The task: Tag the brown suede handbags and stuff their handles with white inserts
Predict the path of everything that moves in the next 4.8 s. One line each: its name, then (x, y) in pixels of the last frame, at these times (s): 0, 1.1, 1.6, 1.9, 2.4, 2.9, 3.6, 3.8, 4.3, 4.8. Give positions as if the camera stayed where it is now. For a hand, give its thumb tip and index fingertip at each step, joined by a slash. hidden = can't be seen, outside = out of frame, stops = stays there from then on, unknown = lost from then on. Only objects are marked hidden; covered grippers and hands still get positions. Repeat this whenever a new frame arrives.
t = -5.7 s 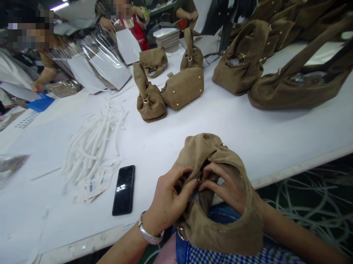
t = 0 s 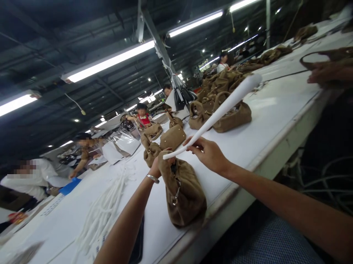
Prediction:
brown suede handbag: (184, 192) (188, 200) (190, 200) (189, 201) (191, 200) (192, 203) (191, 203) (192, 201) (190, 192) (190, 195)
white foam handle insert: (216, 116) (194, 200) (189, 173) (189, 175) (184, 161) (169, 176) (168, 158) hidden hidden hidden
left hand: (175, 158)/(173, 151) (170, 163)/(169, 154) (168, 169)/(166, 159) (173, 171)/(171, 162) (175, 167)/(176, 161) (169, 169)/(173, 170) (166, 179)/(169, 171) (167, 179)/(168, 174) (168, 177)/(169, 175) (162, 162)/(166, 160)
right hand: (189, 146)/(185, 142) (177, 162)/(169, 158) (175, 163)/(170, 159) (175, 165)/(170, 164) (175, 167)/(172, 168) (171, 167)/(170, 174) (171, 172)/(165, 169) (169, 174)/(164, 168) (174, 179)/(168, 180) (184, 164)/(181, 162)

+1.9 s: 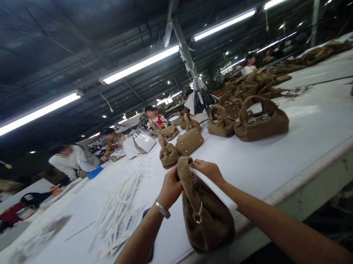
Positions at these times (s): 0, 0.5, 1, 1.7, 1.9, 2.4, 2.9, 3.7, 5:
brown suede handbag: (205, 211) (207, 211) (208, 215) (207, 214) (209, 212) (207, 202) (207, 204) (204, 214) (182, 133)
white foam handle insert: (208, 183) (204, 167) (191, 181) (189, 162) hidden hidden hidden hidden hidden
left hand: (193, 176)/(190, 166) (195, 172)/(195, 166) (187, 173)/(191, 174) (187, 183)/(189, 175) (187, 184)/(188, 178) (188, 182)/(189, 180) (184, 165)/(187, 163) (192, 167)/(202, 177) (161, 112)/(165, 115)
right hand: (193, 170)/(188, 168) (195, 172)/(190, 172) (194, 172)/(192, 179) (192, 177)/(185, 172) (189, 178)/(183, 171) (194, 185)/(187, 184) (204, 170)/(201, 168) (212, 173)/(206, 161) (225, 160)/(224, 153)

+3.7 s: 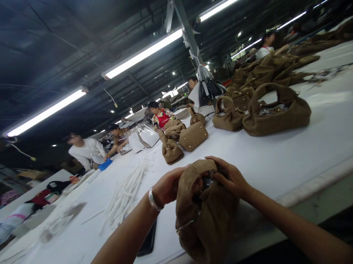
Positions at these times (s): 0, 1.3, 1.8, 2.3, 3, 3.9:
brown suede handbag: (205, 211) (185, 127) (173, 135) stops
brown suede handbag: (277, 115) (277, 115) (277, 115) (264, 133) (241, 164) (246, 197)
left hand: (190, 167)/(200, 178) (159, 106)/(164, 109) (220, 166)/(220, 158) (223, 177)/(229, 175) (210, 164)/(209, 156) (219, 173)/(220, 165)
right hand: (213, 173)/(207, 159) (228, 158)/(228, 150) (225, 157)/(223, 150) unknown

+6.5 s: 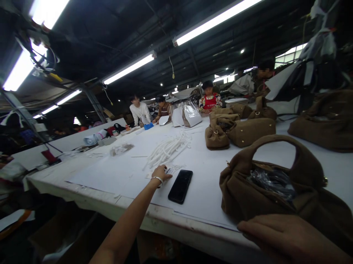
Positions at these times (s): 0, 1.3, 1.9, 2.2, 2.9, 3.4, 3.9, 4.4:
brown suede handbag: (281, 197) (281, 197) (281, 197) (281, 197) (281, 197) (271, 195) (272, 202) (281, 199)
white barcode hang tag: (167, 172) (175, 157) (182, 158) (198, 171) (237, 258) outside (278, 248) (254, 224)
left hand: (169, 172)/(167, 169) (173, 155)/(173, 156) (175, 148)/(179, 146) (194, 162)/(201, 164) (247, 204)/(246, 203) (233, 166)/(230, 157) (236, 173)/(230, 167) (233, 173)/(229, 166)

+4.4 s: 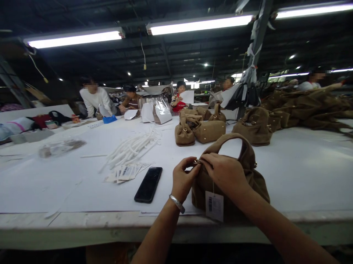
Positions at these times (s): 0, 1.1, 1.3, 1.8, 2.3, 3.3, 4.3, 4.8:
white barcode hang tag: (215, 206) (205, 201) (204, 198) (203, 194) (202, 191) (200, 184) (202, 187) (201, 193)
left hand: (201, 165)/(197, 159) (200, 188)/(199, 185) (200, 187)/(200, 185) (198, 182)/(198, 181) (199, 169)/(197, 170) (202, 174)/(201, 173) (206, 177)/(203, 173) (206, 183)/(206, 173)
right hand: (204, 160)/(202, 159) (210, 195)/(202, 186) (208, 188)/(201, 178) (208, 182)/(204, 177) (200, 183)/(197, 182) (207, 180)/(204, 177) (208, 181)/(205, 178) (210, 180)/(207, 178)

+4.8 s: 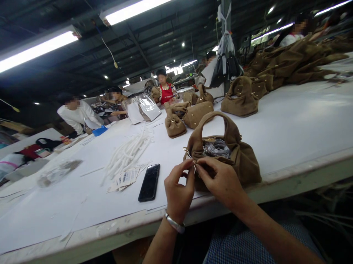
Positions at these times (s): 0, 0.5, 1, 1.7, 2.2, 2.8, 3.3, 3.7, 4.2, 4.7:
brown suede handbag: (223, 157) (223, 157) (223, 157) (222, 156) (221, 159) (218, 166) (214, 167) (215, 163) (214, 162) (212, 165)
white barcode hang tag: (193, 179) (194, 184) (213, 179) (216, 139) (215, 151) (212, 158) (213, 167) (209, 158) (211, 154) (204, 159)
left hand: (194, 169)/(193, 160) (195, 172)/(189, 164) (188, 163)/(191, 163) (234, 163)/(222, 154) (232, 170)/(227, 169) (231, 180)/(228, 180) (231, 181)/(229, 176) (224, 167)/(224, 160) (212, 156)/(210, 162) (175, 132)/(176, 132)
right hand: (199, 165)/(195, 164) (211, 173)/(207, 168) (213, 174)/(208, 172) (218, 137)/(218, 135) (227, 157)/(214, 156) (226, 160)/(215, 157) (226, 170)/(213, 167) (225, 161)/(218, 166) (228, 172)/(219, 154) (224, 169)/(215, 157)

